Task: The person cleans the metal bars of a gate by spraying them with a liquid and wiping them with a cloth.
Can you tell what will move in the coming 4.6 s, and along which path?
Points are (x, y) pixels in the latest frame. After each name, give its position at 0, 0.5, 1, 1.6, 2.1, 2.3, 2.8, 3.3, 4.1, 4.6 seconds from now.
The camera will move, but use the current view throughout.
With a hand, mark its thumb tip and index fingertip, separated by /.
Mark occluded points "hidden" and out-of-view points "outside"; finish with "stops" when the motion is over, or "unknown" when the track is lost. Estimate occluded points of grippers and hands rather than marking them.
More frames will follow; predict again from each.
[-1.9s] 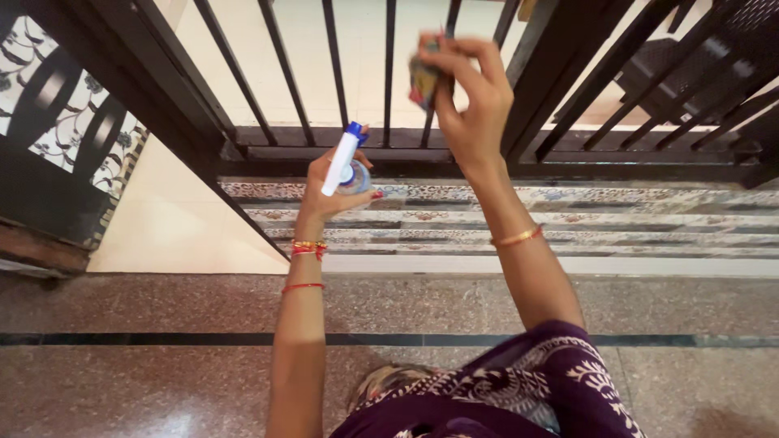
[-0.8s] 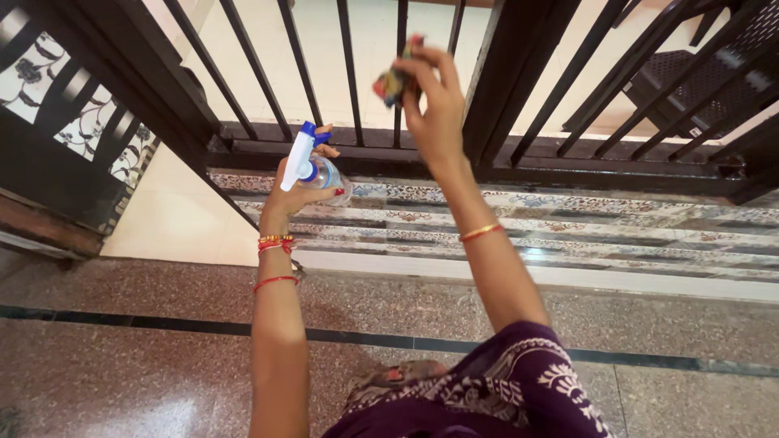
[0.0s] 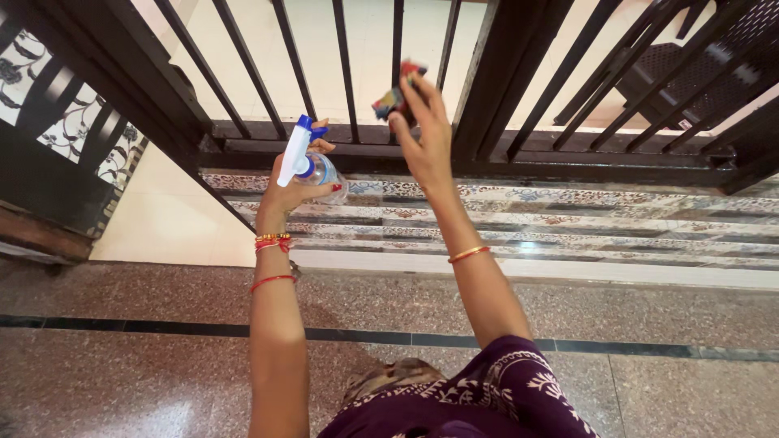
small multicolored cloth: (397, 95) (408, 137) (385, 166) (370, 129) (410, 164) (406, 161) (399, 168) (361, 134) (413, 171) (455, 19)
right hand: (393, 117)/(401, 81) (408, 152)/(402, 129) (390, 161)/(387, 145) (374, 155)/(364, 130) (419, 171)/(421, 154) (416, 177)/(417, 150) (412, 185)/(407, 153) (371, 175)/(356, 144) (425, 178)/(416, 160) (473, 17)/outside

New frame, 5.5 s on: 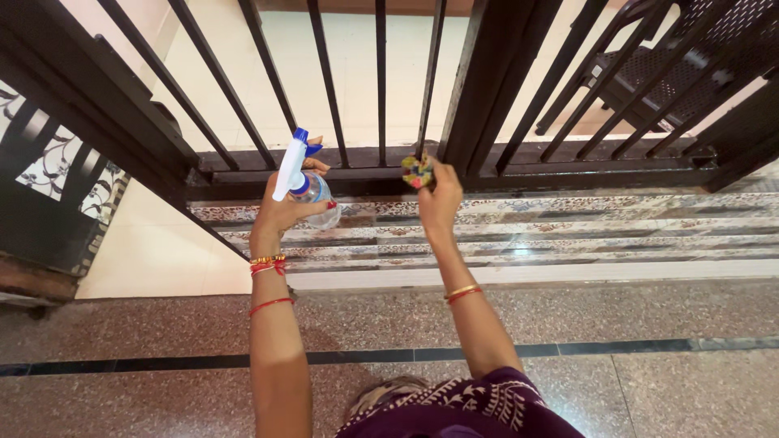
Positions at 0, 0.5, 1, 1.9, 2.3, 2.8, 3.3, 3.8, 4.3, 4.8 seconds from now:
small multicolored cloth: (419, 173) (480, 58) (427, 164) (418, 197) (386, 185) (355, 192) (370, 190) (405, 195) (429, 58) (387, 52)
right hand: (425, 181)/(425, 156) (504, 55)/(502, 22) (430, 175)/(430, 150) (420, 209)/(419, 184) (396, 196)/(390, 173) (367, 199)/(352, 175) (379, 196)/(367, 174) (413, 205)/(405, 185) (431, 68)/(440, 46) (397, 55)/(402, 33)

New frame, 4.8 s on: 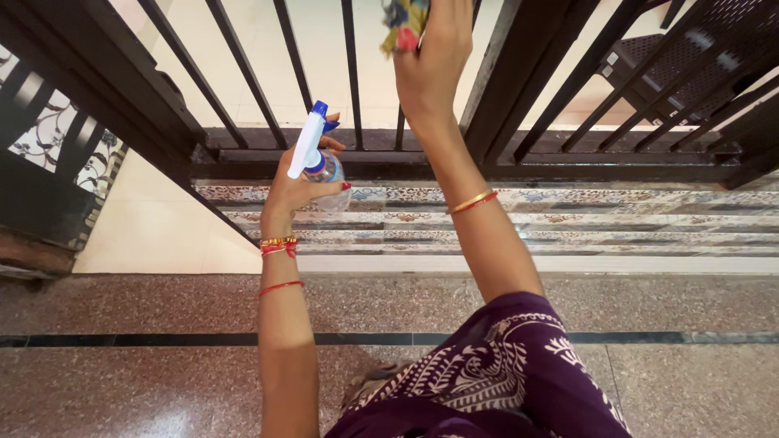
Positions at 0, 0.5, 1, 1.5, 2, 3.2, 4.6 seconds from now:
small multicolored cloth: (404, 24) (397, 152) (438, 159) (398, 154) (406, 154) (436, 159) (422, 135)
right hand: (414, 28)/(422, 3) (407, 158)/(405, 127) (435, 159)/(438, 143) (397, 159)/(409, 136) (411, 157)/(406, 138) (428, 159)/(439, 151) (419, 157)/(409, 137)

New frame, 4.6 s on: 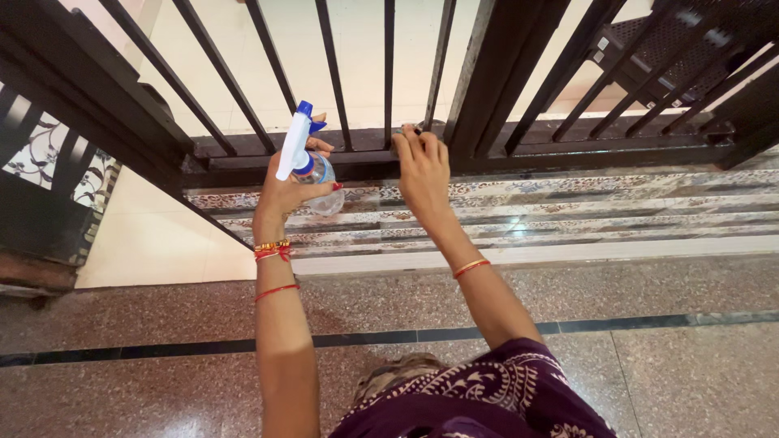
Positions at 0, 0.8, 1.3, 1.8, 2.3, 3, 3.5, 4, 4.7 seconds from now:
clear spray bottle with white and blue nozzle: (306, 163) (301, 165) (297, 158) (295, 160) (342, 163) (439, 154) (441, 145) stops
small multicolored cloth: (411, 131) (416, 157) (480, 154) (478, 155) (509, 215) (541, 208) (564, 59) (526, 32) (527, 50)
left hand: (335, 188)/(326, 149) (335, 191)/(319, 127) (331, 184)/(318, 143) (330, 184)/(309, 123) (377, 178)/(355, 141) (458, 175)/(457, 146) (459, 170)/(454, 144) (464, 171)/(458, 144) (464, 173)/(459, 144)
right hand: (410, 153)/(399, 133) (425, 176)/(423, 157) (492, 149)/(494, 133) (488, 161)/(484, 137) (519, 217)/(524, 203) (551, 211)/(555, 199) (567, 63)/(571, 50) (535, 38)/(550, 8) (537, 55)/(546, 29)

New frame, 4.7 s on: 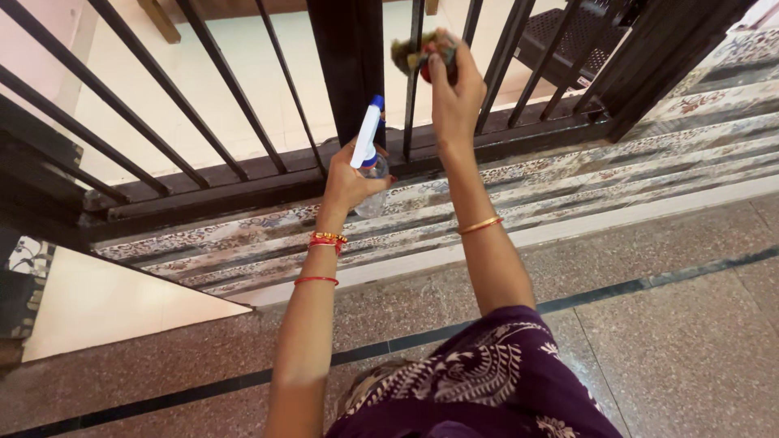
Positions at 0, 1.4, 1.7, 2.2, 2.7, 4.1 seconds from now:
clear spray bottle with white and blue nozzle: (370, 156) (370, 154) (372, 155) (372, 151) (371, 154) (245, 208)
small multicolored cloth: (422, 56) (411, 129) (405, 141) (400, 151) (400, 143) (355, 167)
left hand: (392, 180)/(382, 153) (390, 180)/(380, 155) (392, 179)/(382, 153) (397, 174)/(384, 148) (395, 176)/(375, 136) (276, 218)/(254, 199)
right hand: (432, 60)/(436, 34) (418, 134)/(420, 111) (415, 151)/(412, 132) (402, 176)/(395, 154) (400, 178)/(387, 147) (355, 158)/(362, 144)

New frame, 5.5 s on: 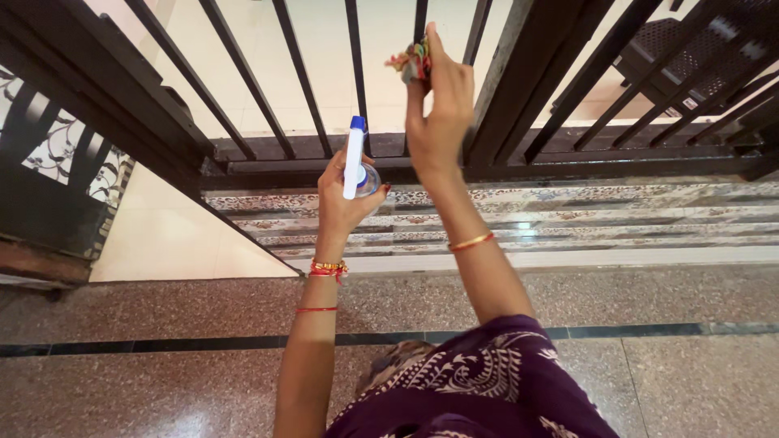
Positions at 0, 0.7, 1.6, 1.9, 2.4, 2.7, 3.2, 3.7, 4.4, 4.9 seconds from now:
small multicolored cloth: (411, 63) (405, 154) (403, 140) (410, 150) (353, 49) (364, 86) (363, 51) (364, 121) (361, 76) (363, 115)
left hand: (385, 186)/(368, 160) (380, 184)/(365, 159) (380, 188)/(352, 131) (378, 188)/(351, 130) (382, 190)/(356, 137) (385, 189)/(365, 156) (383, 191)/(355, 138) (379, 193)/(354, 140) (379, 189)/(352, 134) (381, 187)/(354, 128)
right hand: (413, 72)/(430, 31) (416, 160)/(413, 129) (412, 150)/(414, 114) (420, 161)/(418, 121) (365, 50)/(360, 15) (375, 89)/(369, 58) (370, 63)/(365, 23) (372, 131)/(365, 96) (371, 78)/(362, 43) (375, 134)/(368, 105)

